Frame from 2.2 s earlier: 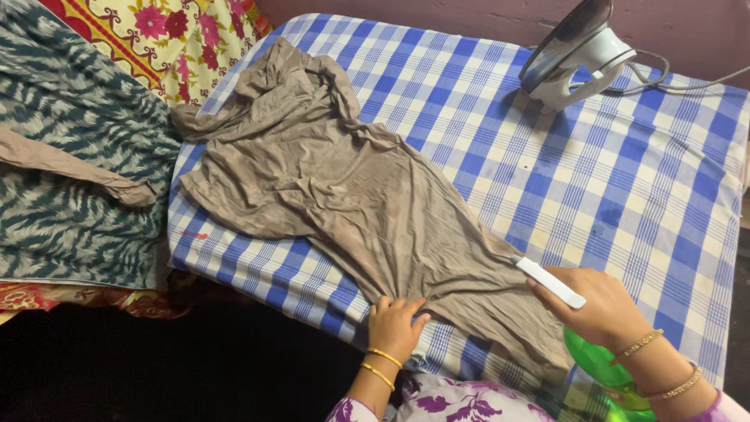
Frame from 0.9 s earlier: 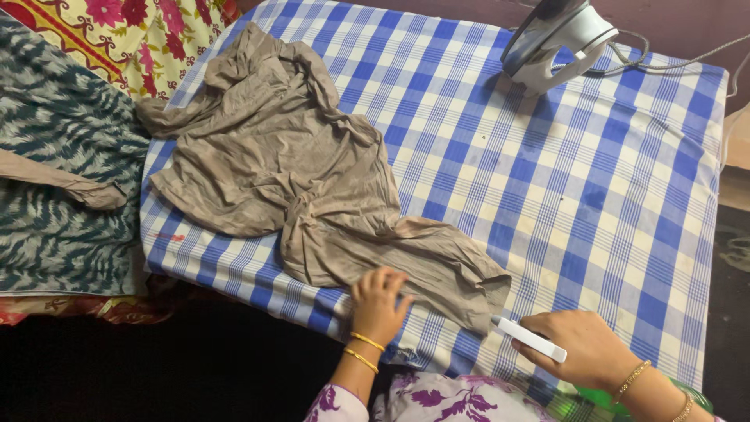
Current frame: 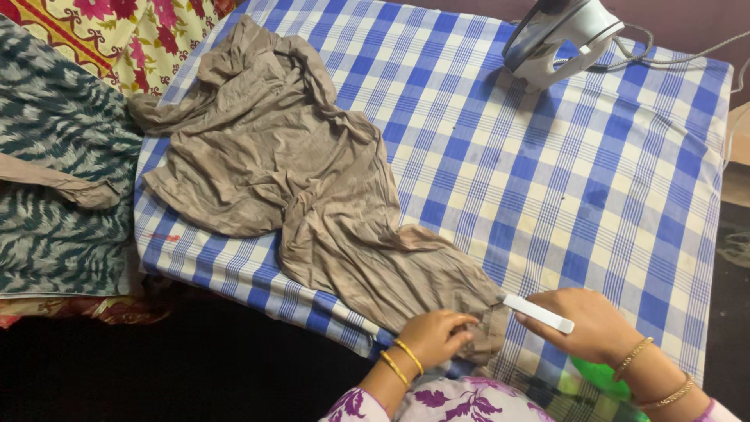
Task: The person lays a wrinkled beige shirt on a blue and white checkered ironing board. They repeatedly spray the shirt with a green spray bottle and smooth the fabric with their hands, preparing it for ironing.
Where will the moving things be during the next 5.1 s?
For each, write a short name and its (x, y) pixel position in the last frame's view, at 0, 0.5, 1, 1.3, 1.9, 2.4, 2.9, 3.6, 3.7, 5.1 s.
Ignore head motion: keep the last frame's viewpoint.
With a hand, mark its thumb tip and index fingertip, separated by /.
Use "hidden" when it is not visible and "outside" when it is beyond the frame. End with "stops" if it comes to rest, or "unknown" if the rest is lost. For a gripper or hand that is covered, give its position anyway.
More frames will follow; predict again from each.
wrinkled beige garment: (314, 182) (313, 178) (316, 179) (311, 181) (275, 158) (275, 164) (296, 160) (291, 162) (289, 160) (285, 66)
green spray bottle: (600, 375) (529, 342) (525, 338) (527, 345) (521, 341) (430, 283) (381, 260) (395, 282) (392, 283) (605, 243)
left hand: (467, 340)/(470, 322) (459, 343)/(462, 311) (476, 359)/(485, 331) (430, 299)/(431, 285) (396, 235)/(378, 243) (349, 243)/(325, 197) (341, 238)/(333, 224) (319, 235)/(310, 215) (314, 241)/(309, 211) (293, 85)/(298, 79)
right hand: (516, 317)/(532, 317) (453, 292)/(453, 274) (450, 282)/(465, 280) (449, 295)/(458, 283) (442, 288)/(459, 287) (349, 225)/(361, 219) (304, 199)/(327, 197) (319, 229)/(336, 217) (318, 231)/(335, 219) (733, 219)/(699, 190)

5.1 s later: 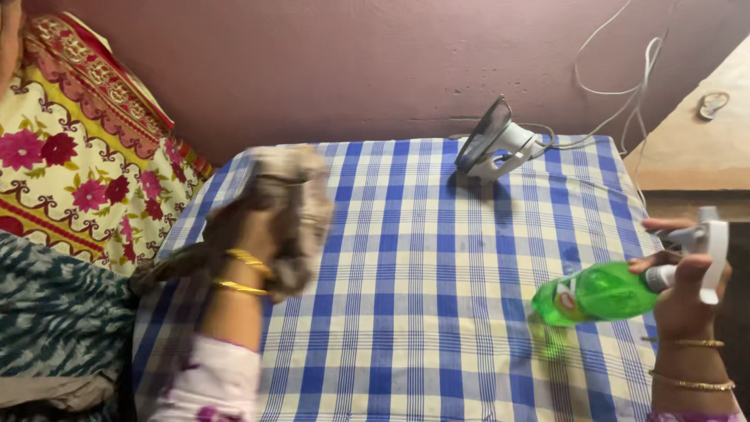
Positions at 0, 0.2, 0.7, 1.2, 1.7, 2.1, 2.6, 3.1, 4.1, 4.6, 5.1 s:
wrinkled beige garment: (287, 211) (360, 258) (390, 274) (381, 274) (367, 271) (460, 394) (291, 263) (309, 260) (273, 188) (298, 252) (310, 247)
green spray bottle: (607, 292) (637, 271) (626, 275) (595, 260) stops
left hand: (299, 225)/(299, 218) (452, 374)/(474, 353) outside/(404, 404) outside/(398, 419) outside/(336, 401) outside (221, 379)/(241, 344) (290, 387)/(268, 336) (39, 221)/(32, 217) (207, 325)/(200, 315) (207, 296)/(221, 302)
right hand: (703, 262)/(659, 236) (731, 238)/(699, 222) (650, 246)/(716, 224) (420, 306)/(406, 289) (480, 187)/(468, 175) (366, 221)/(367, 184) (382, 244)/(385, 221) (437, 275)/(444, 264) (559, 180)/(562, 180) (551, 359)/(557, 346) (527, 334)/(543, 314)

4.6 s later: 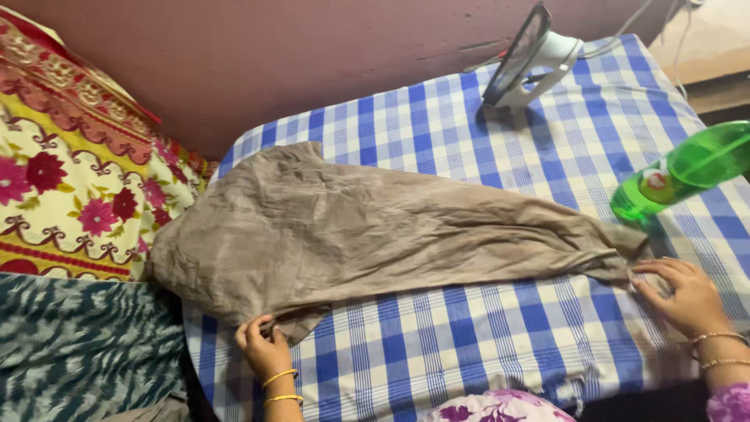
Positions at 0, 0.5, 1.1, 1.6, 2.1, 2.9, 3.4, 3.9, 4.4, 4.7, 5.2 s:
wrinkled beige garment: (352, 234) (359, 227) (405, 238) (336, 173) (411, 237) (416, 278) (412, 268) (416, 265) (407, 251) (395, 255) (389, 262)
green spray bottle: (691, 168) (691, 168) (691, 168) (691, 168) (691, 168) (703, 178) (658, 322) (570, 337) (445, 346) (448, 349) (452, 355)
left hand: (276, 328)/(267, 320) (265, 300)/(278, 303) (282, 279)/(295, 266) outside/(11, 63) (298, 299)/(286, 304) (315, 353)/(297, 355) (349, 341)/(338, 329) (360, 357)/(344, 340) (349, 336)/(341, 328) (313, 332)/(300, 313) (306, 338)/(292, 325)
right hand: (638, 281)/(640, 268) (603, 263)/(616, 240) (709, 270)/(705, 267) (702, 200)/(697, 188) outside (706, 131)/(722, 102) (591, 314)/(581, 296) (475, 332)/(472, 314) (376, 322)/(381, 308) (384, 329)/(388, 313) (391, 319)/(401, 305)

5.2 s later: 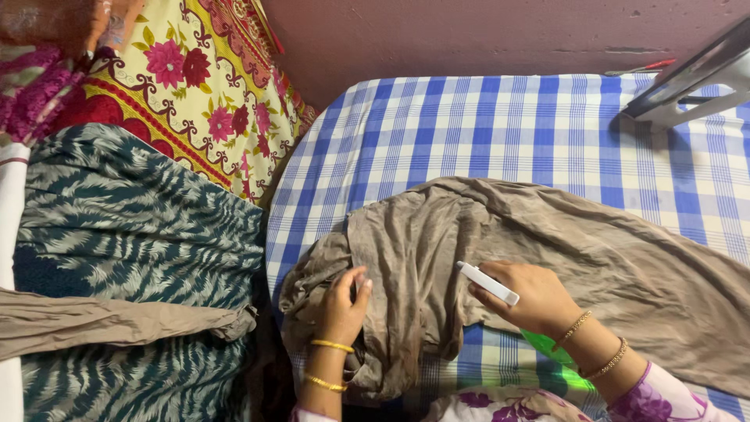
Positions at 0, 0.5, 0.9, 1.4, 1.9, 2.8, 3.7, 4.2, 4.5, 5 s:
wrinkled beige garment: (475, 240) (514, 247) (522, 230) (486, 258) (476, 258) (424, 271) (455, 250) (426, 247) (415, 241) (373, 237)
green spray bottle: (545, 346) (591, 361) (639, 368) (590, 383) (609, 370) (604, 357) (627, 369) (627, 372) (630, 381) (634, 378)
left hand: (371, 284)/(359, 268) (411, 238)/(423, 221) (351, 291)/(351, 268) (382, 284)/(373, 259) (296, 200)/(330, 194) (323, 217)/(282, 195) (410, 232)/(405, 212) (368, 266)/(359, 229) (463, 289)/(468, 254) (331, 261)/(329, 238)
right hand: (473, 292)/(482, 284) (520, 294)/(525, 289) (570, 298)/(562, 288) (502, 338)/(511, 332) (534, 317)/(541, 313) (527, 293)/(521, 279) (550, 302)/(548, 292) (553, 310)/(554, 303) (548, 323)/(548, 314) (553, 314)/(561, 312)

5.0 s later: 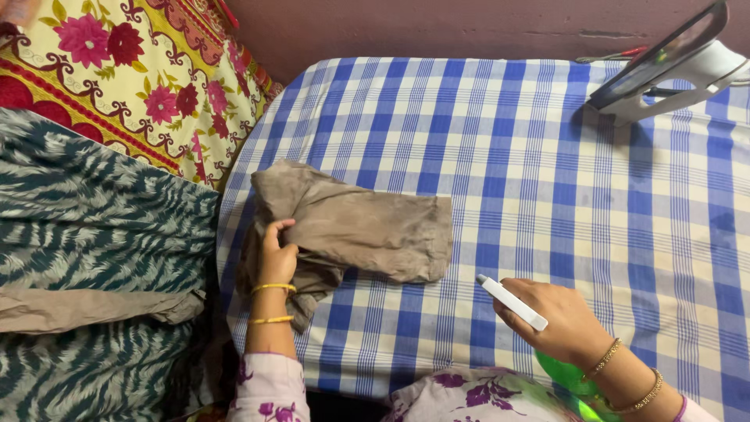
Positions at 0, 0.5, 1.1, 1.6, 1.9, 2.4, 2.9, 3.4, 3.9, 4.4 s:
wrinkled beige garment: (334, 229) (339, 232) (354, 227) (404, 237) (406, 240) (459, 240) (459, 237) (482, 245) (489, 255) (493, 254)
green spray bottle: (566, 375) (547, 350) (546, 344) (557, 318) (537, 337) (547, 342) (572, 342) (572, 338) (609, 338) (613, 365)
left hand: (294, 251)/(293, 228) (326, 243)/(280, 236) (358, 246)/(320, 224) (379, 257)/(381, 246) (319, 236)/(286, 233) (397, 213)/(421, 209) (356, 225)/(345, 215) (494, 292)/(499, 273) (460, 292)/(447, 260) (475, 274)/(458, 203)
right hand: (497, 310)/(507, 308) (481, 284)/(488, 283) (489, 292)/(502, 298) (513, 252)/(523, 267) (481, 290)/(491, 289) (490, 287)/(497, 281) (517, 292)/(528, 292) (516, 280)/(519, 264) (553, 259)/(560, 254) (532, 303)/(534, 296)

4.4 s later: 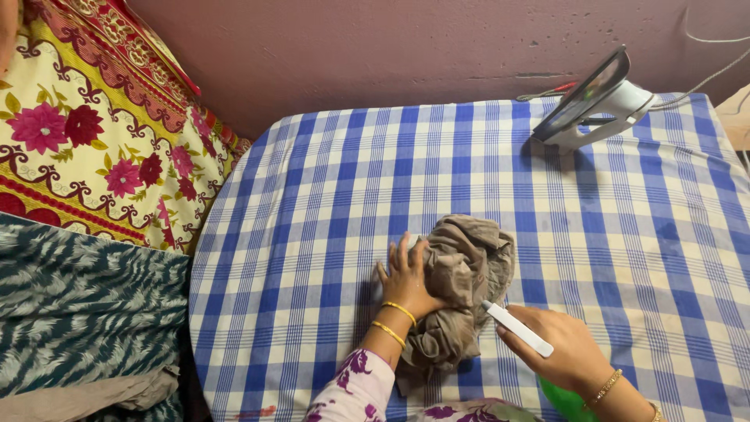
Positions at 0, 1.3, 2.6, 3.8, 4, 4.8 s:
wrinkled beige garment: (459, 284) (383, 240) (420, 231) (465, 287) (525, 297) (465, 298)
green spray bottle: (562, 395) (508, 395) (666, 223) stops
left hand: (447, 305)/(422, 237) (353, 316)/(351, 306) (415, 218)/(411, 204) (446, 282)/(427, 234) (494, 335)/(493, 290) (445, 293)/(434, 267)
right hand: (500, 331)/(502, 322) (441, 332)/(452, 323) (645, 262)/(683, 250) (533, 355)/(514, 305) (605, 322)/(549, 255) (505, 303)/(471, 276)

